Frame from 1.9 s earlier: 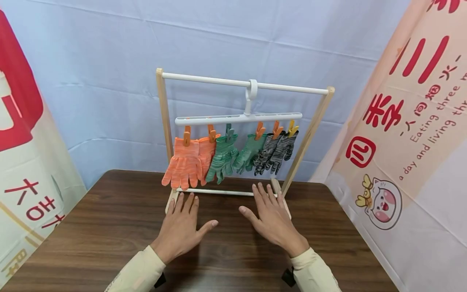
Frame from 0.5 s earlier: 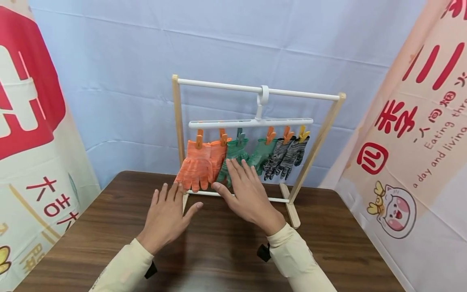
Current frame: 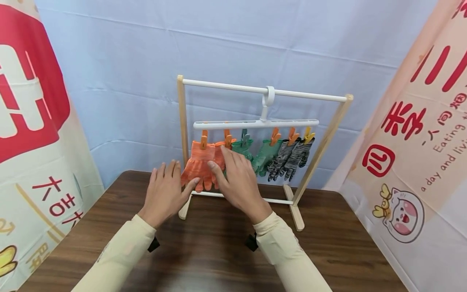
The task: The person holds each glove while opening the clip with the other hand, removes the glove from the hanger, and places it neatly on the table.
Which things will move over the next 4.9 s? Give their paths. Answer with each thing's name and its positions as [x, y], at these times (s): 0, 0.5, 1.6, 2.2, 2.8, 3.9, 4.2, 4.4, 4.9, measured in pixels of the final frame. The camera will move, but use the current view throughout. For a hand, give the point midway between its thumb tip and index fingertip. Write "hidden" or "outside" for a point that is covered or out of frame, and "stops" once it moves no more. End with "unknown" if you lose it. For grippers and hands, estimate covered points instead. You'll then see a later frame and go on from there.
orange knit glove: [200, 165] [200, 165] [199, 164] [198, 163] [200, 166] [198, 169] [198, 171] [195, 173] [184, 180]
left hand: [194, 172] [196, 157] [198, 157] [198, 155] [201, 151] [201, 152] [200, 154] [196, 157] [186, 163]
right hand: [221, 155] [215, 143] [210, 133] [209, 128] stops

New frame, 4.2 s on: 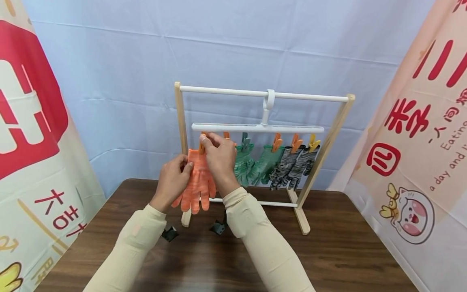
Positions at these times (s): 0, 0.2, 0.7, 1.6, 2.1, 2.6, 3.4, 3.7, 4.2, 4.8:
orange knit glove: [198, 180] [194, 182] [184, 190] [173, 199] [168, 203] [167, 206] [170, 207] stops
left hand: [199, 163] [194, 166] [185, 172] [175, 181] [168, 188] [169, 189] [172, 193] stops

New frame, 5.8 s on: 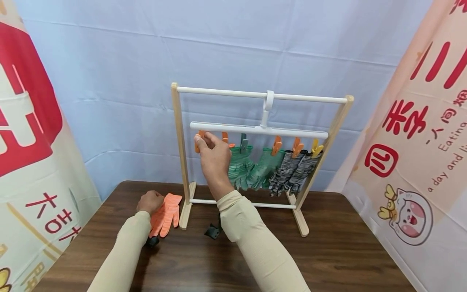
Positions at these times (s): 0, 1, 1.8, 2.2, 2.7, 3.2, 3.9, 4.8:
left hand: [166, 201] [183, 179] [195, 174] [203, 173] [211, 174] [212, 177] [216, 172] [219, 163]
right hand: [204, 133] [208, 136] [220, 140] [228, 150] [242, 160] [248, 165] [246, 162] [237, 153]

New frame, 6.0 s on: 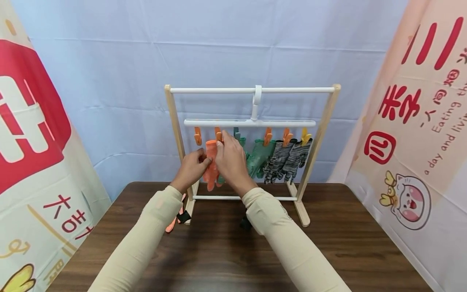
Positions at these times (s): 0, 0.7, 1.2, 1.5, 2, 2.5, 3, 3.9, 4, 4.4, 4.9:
orange knit glove: [212, 165] [210, 167] [210, 168] [210, 169] [211, 169] [210, 174] [206, 177] [190, 180] [185, 181] [160, 187] [139, 197]
left hand: [215, 160] [217, 155] [212, 158] [211, 157] [211, 158] [211, 160] [208, 162] [193, 165] [190, 165] [167, 171] [145, 179]
right hand: [226, 136] [223, 133] [222, 131] [221, 132] [220, 131] [220, 131] [219, 131] stops

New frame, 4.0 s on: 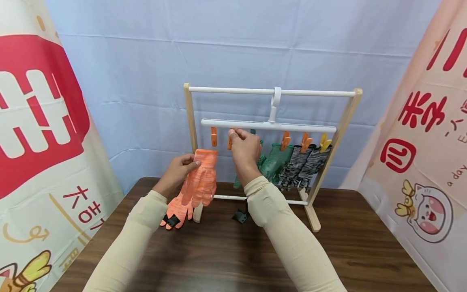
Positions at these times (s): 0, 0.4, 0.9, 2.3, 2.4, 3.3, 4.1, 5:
orange knit glove: [201, 178] [174, 183] [152, 192] [150, 197] stops
white clip hanger: [271, 126] [270, 126] [269, 126] [267, 126] [267, 126] [268, 124] [267, 123] [262, 121]
left hand: [206, 163] [182, 168] [159, 175] [158, 183] [157, 184] [154, 190] [170, 176] [205, 171]

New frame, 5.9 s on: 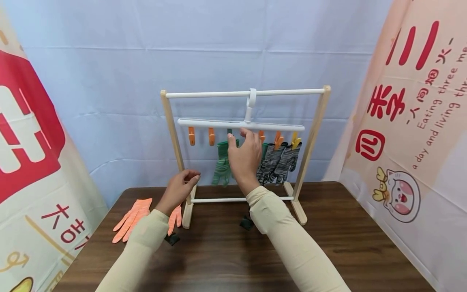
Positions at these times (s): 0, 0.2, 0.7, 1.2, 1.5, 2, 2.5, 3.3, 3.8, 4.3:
green knit glove: [223, 164] [223, 164] [223, 164] [225, 162] [229, 162] [229, 164] [229, 166] [225, 172] [214, 184] [206, 190]
left hand: [206, 175] [212, 172] [223, 163] [227, 157] [227, 157] [227, 157] [228, 158] [222, 167] [209, 177] [203, 184]

